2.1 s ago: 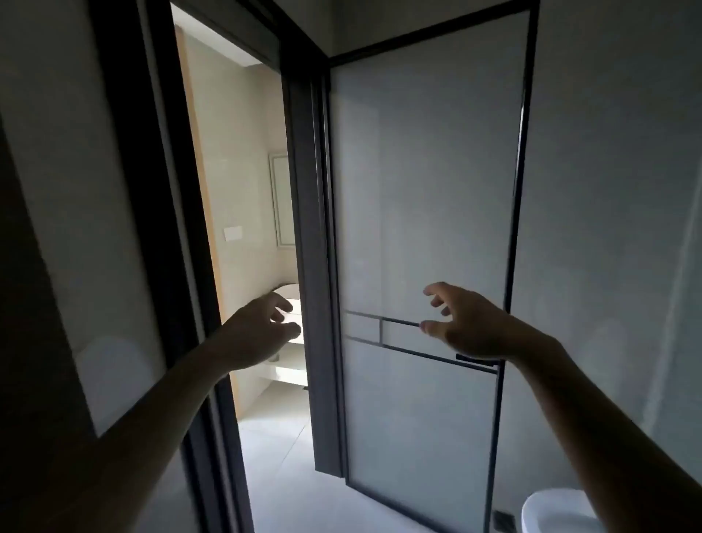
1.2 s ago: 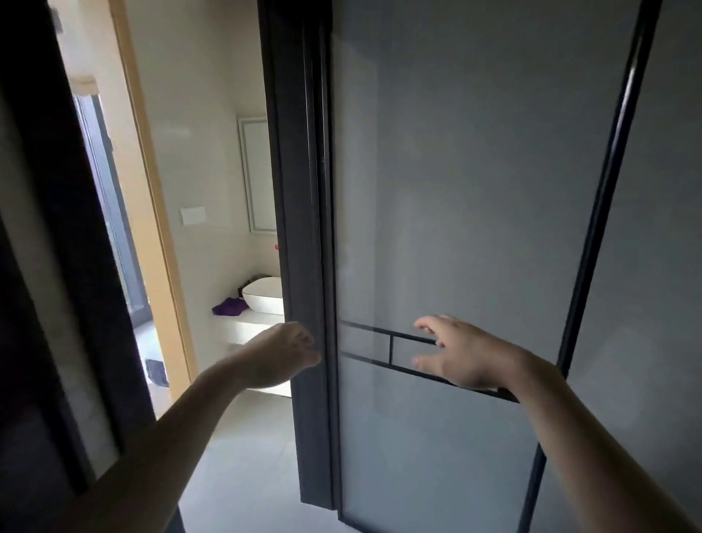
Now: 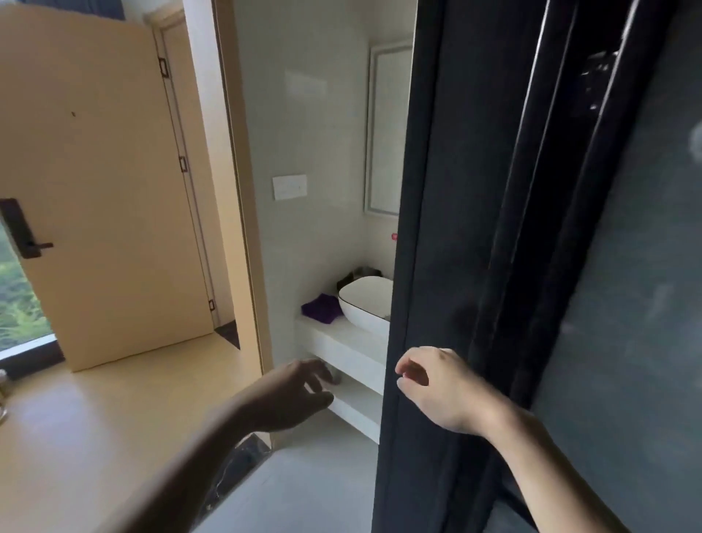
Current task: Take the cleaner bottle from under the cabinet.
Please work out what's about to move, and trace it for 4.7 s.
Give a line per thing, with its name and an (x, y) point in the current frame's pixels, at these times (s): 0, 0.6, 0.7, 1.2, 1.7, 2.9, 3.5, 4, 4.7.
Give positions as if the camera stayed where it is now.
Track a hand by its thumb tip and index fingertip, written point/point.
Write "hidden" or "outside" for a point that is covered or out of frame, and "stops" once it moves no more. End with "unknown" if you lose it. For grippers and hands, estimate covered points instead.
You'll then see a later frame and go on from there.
white spray bottle with green trigger: hidden hidden hidden hidden hidden hidden (394, 403) (388, 407) (338, 452)
left hand: (331, 394)/(336, 378) (218, 321)/(221, 316) (215, 312)/(218, 308) (256, 278)/(260, 279) (318, 302)/(322, 305) (343, 406)/(352, 407) (391, 413)/(393, 396) (386, 421)/(389, 411) (310, 466)/(325, 456)
right hand: (401, 375)/(399, 378) (269, 318)/(271, 319) (264, 313)/(266, 315) (301, 305)/(304, 309) (360, 325)/(365, 328) (374, 414)/(382, 414) (400, 412)/(408, 410) (384, 398)/(399, 408) (356, 439)/(350, 444)

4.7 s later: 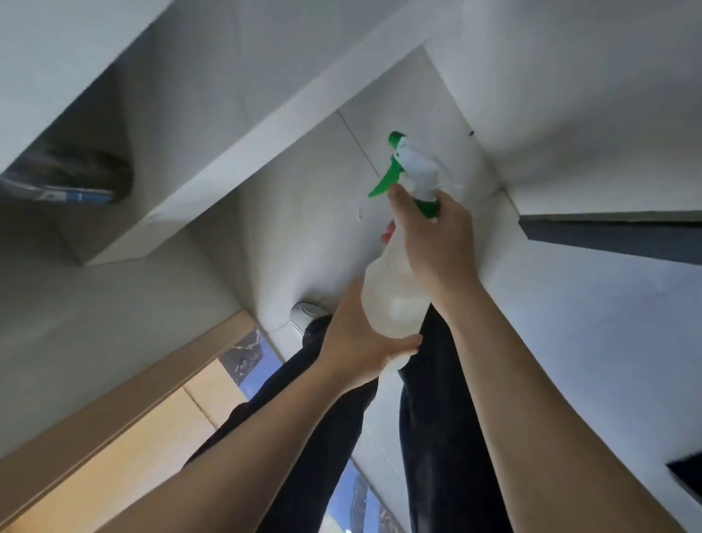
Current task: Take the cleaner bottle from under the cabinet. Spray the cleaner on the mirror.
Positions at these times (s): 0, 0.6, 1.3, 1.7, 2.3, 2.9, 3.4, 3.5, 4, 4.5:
white spray bottle with green trigger: (403, 258) (497, 276) hidden hidden hidden hidden hidden hidden hidden hidden
left hand: (415, 347)/(394, 295) (524, 235)/(457, 259) unknown
right hand: (395, 188)/(393, 212) outside/(502, 116) unknown

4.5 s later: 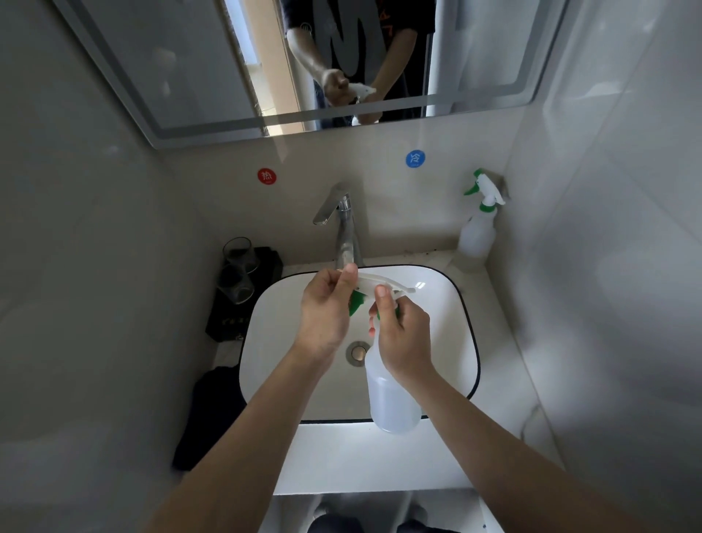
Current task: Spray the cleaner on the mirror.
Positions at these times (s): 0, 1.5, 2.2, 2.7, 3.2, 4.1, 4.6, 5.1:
white spray bottle with green trigger: (389, 360) (383, 355) (380, 353) (383, 352) (388, 349) (395, 360) (395, 358) (376, 298)
left hand: (350, 266)/(352, 287) (350, 262)/(358, 266) (345, 261)/(352, 272) (348, 277)/(363, 302) (419, 372)/(386, 331) (426, 383)/(399, 344) (423, 357)/(411, 341) (399, 286)/(392, 286)
right hand: (385, 285)/(374, 321) (384, 280)/(373, 312) (378, 277)/(367, 310) (377, 279)/(370, 312) (378, 279)/(376, 302) (369, 281)/(375, 300) (369, 288)/(369, 288) (337, 209)/(355, 226)

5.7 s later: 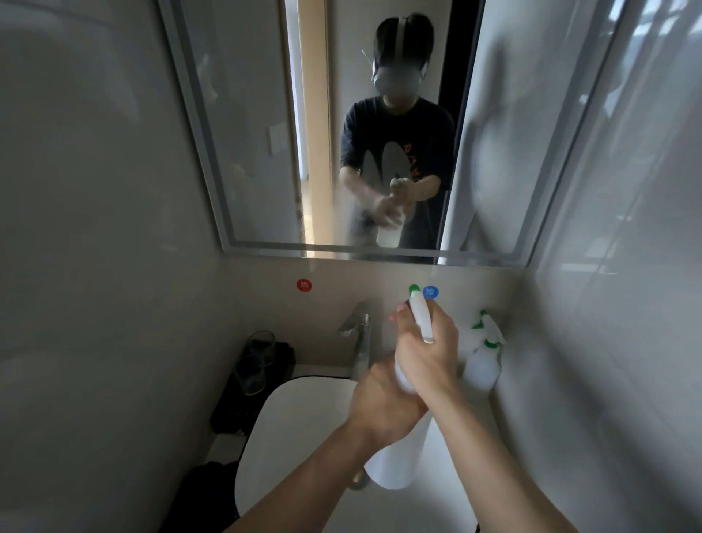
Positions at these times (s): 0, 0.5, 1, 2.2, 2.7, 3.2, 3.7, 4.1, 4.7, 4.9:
white spray bottle with green trigger: (405, 393) (482, 405) (513, 412) (543, 318) (549, 256) (572, 204) (598, 148) (634, 85) outside outside
left hand: (431, 388)/(422, 385) (508, 401)/(493, 403) (554, 411)/(536, 394) (589, 320)/(564, 299) (600, 256)/(561, 250) (625, 195)/(589, 193) (658, 134)/(628, 127) outside/(670, 65) outside outside
right hand: (403, 304)/(397, 314) (485, 296)/(478, 335) (530, 303)/(511, 320) (580, 204)/(566, 234) (593, 124)/(578, 167) (630, 37)/(598, 95) outside/(652, 13) outside outside outside

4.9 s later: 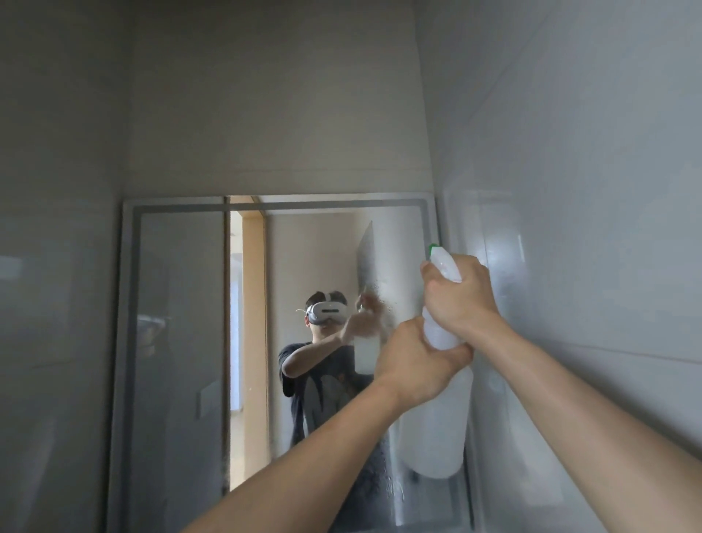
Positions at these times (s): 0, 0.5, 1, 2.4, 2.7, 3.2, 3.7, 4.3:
white spray bottle with green trigger: (438, 368) (392, 355) (377, 387) outside outside outside outside outside
left hand: (470, 348)/(457, 349) (419, 337)/(406, 338) (405, 365)/(394, 367) outside/(402, 532) outside outside outside outside
right hand: (430, 261)/(445, 288) (373, 250)/(387, 277) (359, 268)/(356, 296) (366, 421)/(365, 450) (362, 477)/(358, 505) (352, 509)/outside outside (273, 522)/outside

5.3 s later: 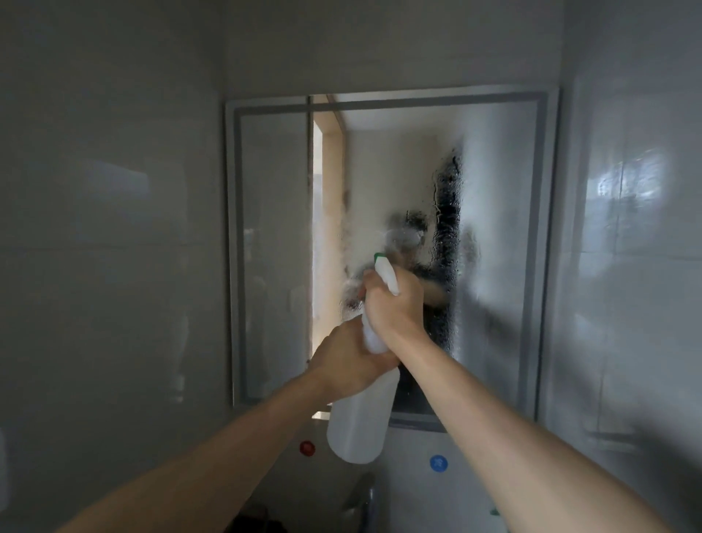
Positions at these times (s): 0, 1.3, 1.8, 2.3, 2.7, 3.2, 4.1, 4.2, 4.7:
white spray bottle with green trigger: (371, 365) (367, 276) (361, 250) (318, 268) (307, 275) (303, 290) (277, 359) (271, 376) (241, 426)
left hand: (404, 353)/(394, 340) (399, 253)/(383, 256) (391, 223)/(373, 230) (349, 230)/(331, 246) (335, 233)/(326, 241) (326, 256)/(313, 262) (303, 316)/(296, 322) (297, 328)/(286, 338) (274, 375)/(271, 385)
right hand: (371, 270)/(364, 291) (371, 180)/(369, 202) (358, 144)/(360, 170) (303, 164)/(300, 185) (262, 184)/(275, 185) (281, 196)/(288, 209) (270, 271)/(264, 269) (257, 287)/(252, 287) (236, 325)/(234, 326)

